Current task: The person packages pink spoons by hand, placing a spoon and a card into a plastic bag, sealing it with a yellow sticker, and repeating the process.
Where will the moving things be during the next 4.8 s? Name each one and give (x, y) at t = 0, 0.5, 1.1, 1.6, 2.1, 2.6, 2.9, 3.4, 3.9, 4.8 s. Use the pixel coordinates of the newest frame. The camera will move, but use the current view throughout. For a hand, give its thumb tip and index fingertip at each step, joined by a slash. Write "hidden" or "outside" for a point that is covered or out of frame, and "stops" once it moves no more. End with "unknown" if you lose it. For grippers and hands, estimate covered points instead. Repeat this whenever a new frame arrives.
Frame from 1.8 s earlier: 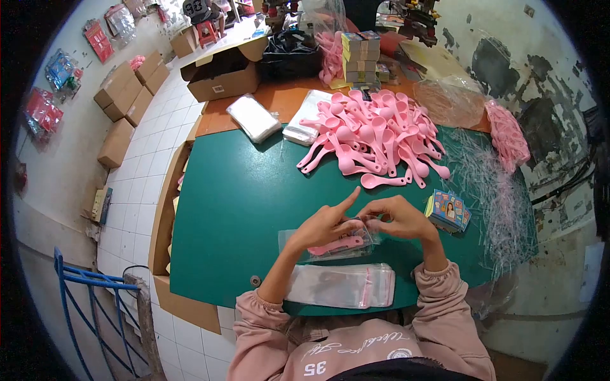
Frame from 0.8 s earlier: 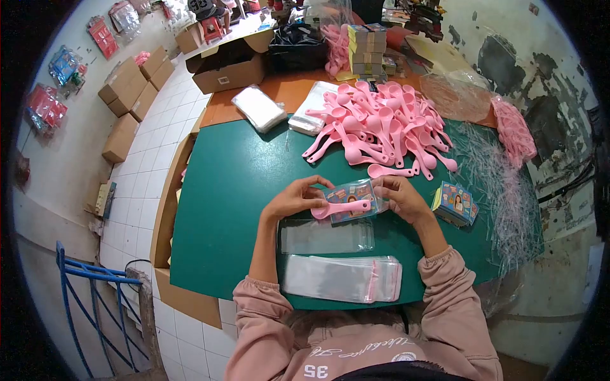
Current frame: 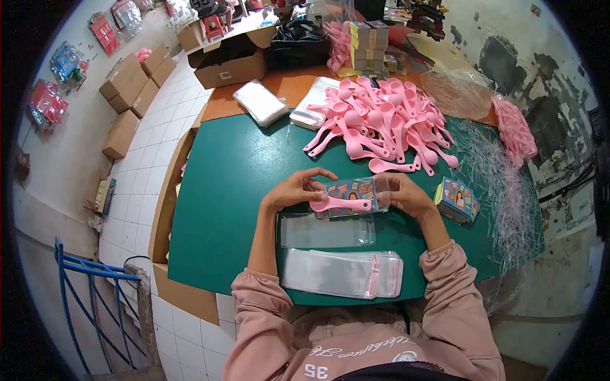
clear bag with pink spoon and card: (347, 197) (348, 197) (358, 192) (365, 181) (337, 196) (332, 198) (333, 201) (346, 203) (346, 208) (343, 208)
left hand: (327, 201)/(335, 181) (327, 202)/(335, 180) (329, 200)/(334, 174) (319, 193)/(311, 176) (329, 237)/(321, 213) (324, 233)/(323, 208) (327, 233)/(340, 227) (334, 243)/(346, 238) (340, 242)/(334, 240) (336, 231)/(326, 228)
right hand: (377, 194)/(368, 185) (376, 192)/(369, 182) (373, 192)/(376, 189) (375, 183)/(376, 173) (341, 249)/(339, 235) (344, 257)/(347, 246) (471, 163)/(475, 148) (371, 231)/(372, 220) (368, 228)/(368, 228) (362, 224)/(367, 220)

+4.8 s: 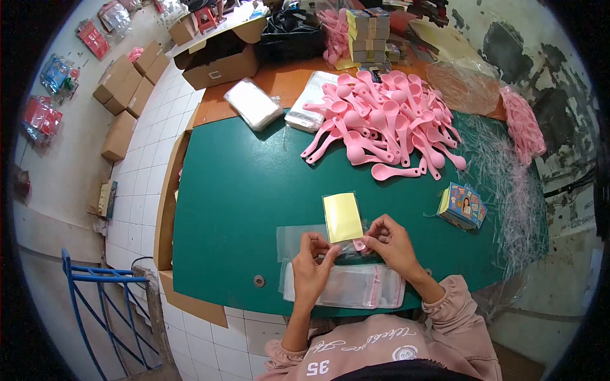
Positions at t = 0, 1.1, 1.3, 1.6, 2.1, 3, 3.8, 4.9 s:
clear bag with pink spoon and card: (344, 222) (227, 177) stops
pink plastic spoon: (394, 172) (390, 180) (394, 176) (392, 204) (391, 192) (334, 242) (322, 240) (343, 253)
clear plastic bag: (322, 242) (322, 242) (339, 240) (332, 235) (330, 232) (346, 234) (334, 232) (348, 249)
picture card with yellow back: (466, 204) (466, 204) (466, 204) (466, 204) (466, 204) (466, 204) (417, 204) (365, 242)
left hand: (337, 246)/(326, 243) (335, 230)/(335, 211) (346, 231)/(348, 220) (348, 220)/(343, 214) (346, 213)/(341, 199) (360, 209)/(367, 219) (346, 216)/(355, 220) (363, 240)/(366, 204)
right hand: (364, 238)/(369, 233) (409, 190)/(408, 177) (408, 194)/(411, 179) (411, 186)/(415, 173) (413, 185)/(420, 176) (388, 235)/(371, 217) (435, 208)/(433, 201) (375, 245)/(369, 229)

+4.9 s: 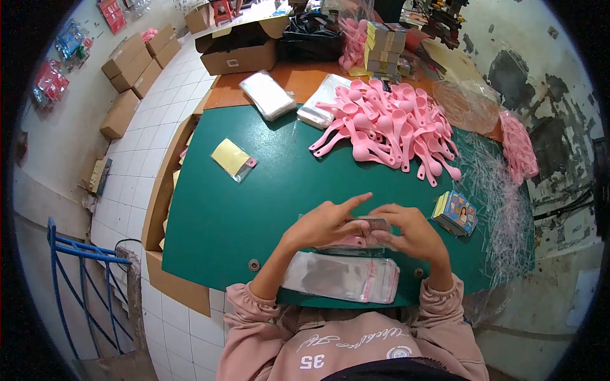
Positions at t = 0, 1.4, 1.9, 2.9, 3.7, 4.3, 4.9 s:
pink plastic spoon: (345, 241) hidden hidden (351, 204) (356, 208) (363, 206) (362, 210)
clear plastic bag: (351, 237) (344, 197) (345, 199) (345, 197) (351, 193) stops
picture card with yellow back: (367, 231) (344, 188) (345, 189) (344, 185) (349, 188) stops
left hand: (366, 229)/(370, 197) (332, 226)/(325, 196) (337, 222)/(329, 196) (348, 230)/(331, 190) (333, 215)/(339, 205) (346, 219)/(340, 211) (340, 213)/(332, 211)
right hand: (377, 235)/(372, 219) (349, 242)/(346, 229) (342, 245)/(343, 236) (359, 228)/(358, 208) (365, 221)/(368, 209) (369, 216)/(370, 213) (369, 211)/(373, 205)

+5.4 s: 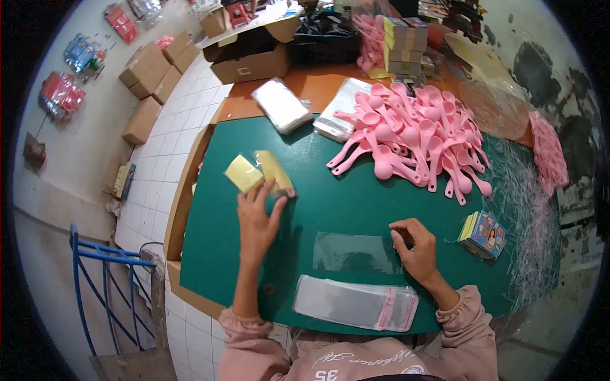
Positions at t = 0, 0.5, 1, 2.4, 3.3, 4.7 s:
clear bag with pink spoon and card: (245, 175) (207, 141) hidden hidden hidden hidden
clear plastic bag: (357, 253) (357, 253) (357, 253) (348, 243) (354, 247) (357, 242)
pink plastic spoon: hidden hidden hidden (398, 207) (381, 230) (344, 246)
picture card with yellow back: (487, 234) (487, 234) (487, 234) (487, 234) (487, 234) (448, 219)
left hand: (281, 202)/(273, 182) (210, 156)/(196, 145) (242, 176)/(242, 169) (367, 213)/(366, 197) (364, 224)/(364, 230) (374, 220)/(376, 222)
right hand: (393, 235)/(394, 227) (394, 230)/(393, 226) (411, 212)/(412, 207) (431, 200)/(425, 195) (410, 209)/(414, 208) (470, 212)/(473, 207)

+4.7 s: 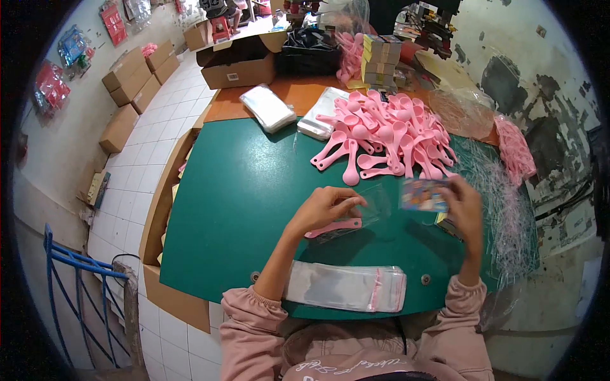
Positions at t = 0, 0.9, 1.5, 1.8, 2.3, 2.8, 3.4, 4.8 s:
clear plastic bag: (345, 219) (341, 227) (354, 238) (368, 219) (379, 195) (365, 199) (372, 205) (376, 212)
pink plastic spoon: (332, 228) (329, 230) (339, 243) (363, 225) (383, 207) (365, 206) hidden (381, 221)
picture card with yellow back: (425, 195) (384, 210) (367, 233) (368, 214) (383, 183) (376, 184) (376, 194) (377, 201)
left hand: (359, 199)/(360, 204) (355, 202)/(355, 207) (371, 223)/(373, 207) (343, 226)/(351, 200) (354, 225)/(342, 200) (331, 201)/(327, 182) (348, 221)/(351, 205) (364, 228)/(373, 231)
right hand: (444, 189)/(446, 185) (401, 200)/(400, 196) (370, 230)/(374, 215) (386, 218)/(385, 209) (382, 224)/(384, 198) (360, 227)/(363, 211) (355, 245)/(359, 235) (381, 248)/(389, 222)

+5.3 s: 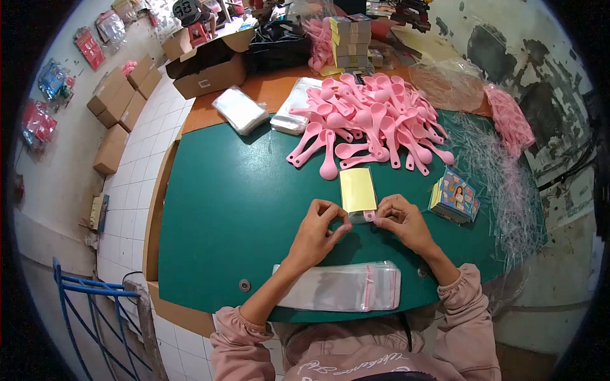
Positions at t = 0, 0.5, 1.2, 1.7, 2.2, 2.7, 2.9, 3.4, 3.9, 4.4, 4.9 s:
clear plastic bag: (358, 195) (358, 195) (349, 200) (156, 212) hidden hidden hidden hidden hidden hidden hidden
pink plastic spoon: (368, 211) (367, 212) (356, 220) hidden hidden hidden hidden hidden hidden hidden hidden
picture card with yellow back: (357, 190) (357, 189) (348, 194) (154, 210) hidden hidden hidden hidden hidden hidden hidden
pink plastic spoon: (365, 159) (365, 159) (365, 159) (365, 172) (378, 185) (381, 189) (376, 192) (369, 201) (357, 223) (325, 232) (311, 225)
clear plastic bag: (338, 287) (338, 287) (338, 287) (338, 287) (336, 284) (339, 242) (337, 245) (338, 241) (341, 239) (333, 222) (327, 213)
left hand: (346, 228)/(344, 217) (347, 224)/(341, 218) (337, 224)/(336, 204) (156, 221)/(152, 216) (360, 273)/(366, 257) (347, 221)/(344, 217) (338, 221)/(342, 210) (340, 226)/(341, 208) (348, 215)/(353, 198) (338, 196)/(346, 202) (328, 186)/(335, 193)
right hand: (377, 222)/(379, 216) (377, 212)/(377, 211) (375, 217)/(371, 201) (357, 182)/(353, 172) (392, 173)/(391, 160) (398, 174)/(398, 165) (395, 177)/(394, 171) (387, 185)/(385, 177) (369, 202)/(375, 188) (361, 233)/(355, 208) (475, 197)/(481, 192)

